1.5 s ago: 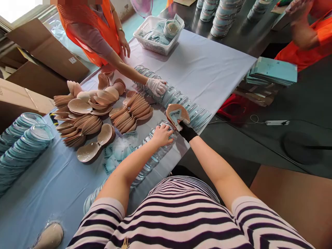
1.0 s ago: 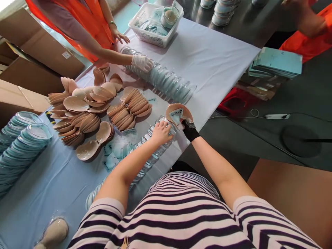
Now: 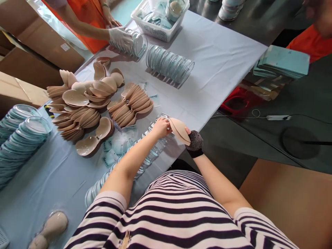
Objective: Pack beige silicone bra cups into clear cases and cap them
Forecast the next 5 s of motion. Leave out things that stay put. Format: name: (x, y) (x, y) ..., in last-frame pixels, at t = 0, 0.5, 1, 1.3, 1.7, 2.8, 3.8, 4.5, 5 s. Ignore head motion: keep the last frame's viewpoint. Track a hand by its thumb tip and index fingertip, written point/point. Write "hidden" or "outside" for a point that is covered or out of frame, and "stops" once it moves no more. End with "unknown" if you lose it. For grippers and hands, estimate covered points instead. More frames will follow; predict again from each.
beige silicone bra cup pair: (179, 131) (178, 134) (177, 134) (176, 135) (173, 133) (172, 127) (173, 126) hidden hidden
left hand: (172, 129)/(170, 130) (167, 127)/(169, 129) (167, 132)/(169, 126) (166, 131)/(168, 127) (165, 131)/(167, 125) (170, 133)/(167, 116) (168, 123)/(172, 122) (116, 166)/(116, 163) (101, 163)/(101, 156)
right hand: (184, 136)/(183, 129) (184, 138)/(182, 133) (183, 139)/(182, 131) (182, 141)/(181, 131) (179, 139)/(174, 128) (177, 130)/(176, 129) (172, 127)/(173, 120) (122, 147)/(120, 142) (104, 158)/(104, 158)

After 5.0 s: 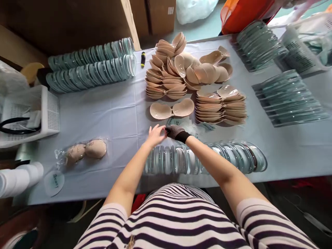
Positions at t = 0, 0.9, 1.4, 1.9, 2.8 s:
beige silicone bra cup pair: (172, 109) (168, 110) (169, 112) (171, 114) (187, 168)
left hand: (166, 136)/(166, 130) (172, 119)/(173, 112) (170, 113)/(172, 113) (171, 117)/(171, 119) (186, 153)/(181, 157)
right hand: (168, 134)/(166, 133) (179, 110)/(177, 108) (177, 112)/(174, 109) (176, 114)/(176, 114) (187, 149)/(188, 150)

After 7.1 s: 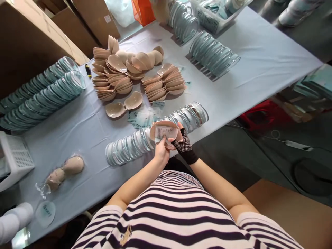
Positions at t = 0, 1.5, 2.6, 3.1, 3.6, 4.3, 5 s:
beige silicone bra cup pair: (165, 133) hidden (202, 105) (202, 112) (195, 119) (187, 127) (187, 121)
left hand: (164, 135)/(163, 131) (187, 123)/(188, 120) (186, 127)/(186, 123) (189, 124)/(183, 123) unknown

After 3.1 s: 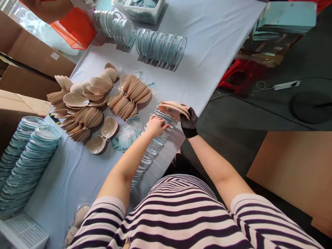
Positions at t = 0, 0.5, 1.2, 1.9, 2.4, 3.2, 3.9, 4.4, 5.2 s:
beige silicone bra cup pair: (174, 110) (171, 119) (169, 129) (167, 123) (168, 124) hidden hidden hidden hidden
beige silicone bra cup pair: (103, 136) (103, 136) (103, 136) (103, 136) (103, 136) (103, 136) (109, 133) (94, 153) (127, 193)

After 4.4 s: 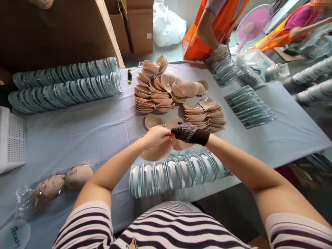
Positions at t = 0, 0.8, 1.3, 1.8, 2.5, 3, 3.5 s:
beige silicone bra cup pair: (169, 140) (187, 209) (175, 219) (185, 245) (180, 243) (172, 225) (169, 198)
left hand: (170, 137)/(170, 141) (184, 197)/(184, 198) (180, 202)/(178, 206) (182, 243)/(175, 238) (180, 230)/(180, 220) (166, 184)/(171, 187) (168, 190)/(170, 183)
right hand: (174, 135)/(172, 136) (185, 190)/(185, 191) (180, 191)/(179, 192) (182, 210)/(180, 213) (201, 236)/(196, 227) (169, 220)/(159, 205) (176, 151)/(174, 146)

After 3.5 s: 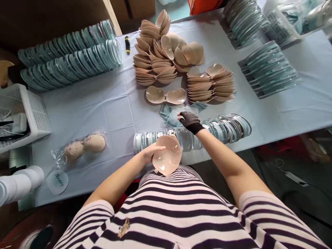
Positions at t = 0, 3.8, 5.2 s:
beige silicone bra cup pair: (167, 155) (212, 148) (211, 137)
left hand: (167, 149)/(170, 146) (209, 140)/(209, 139) (208, 144)/(209, 139)

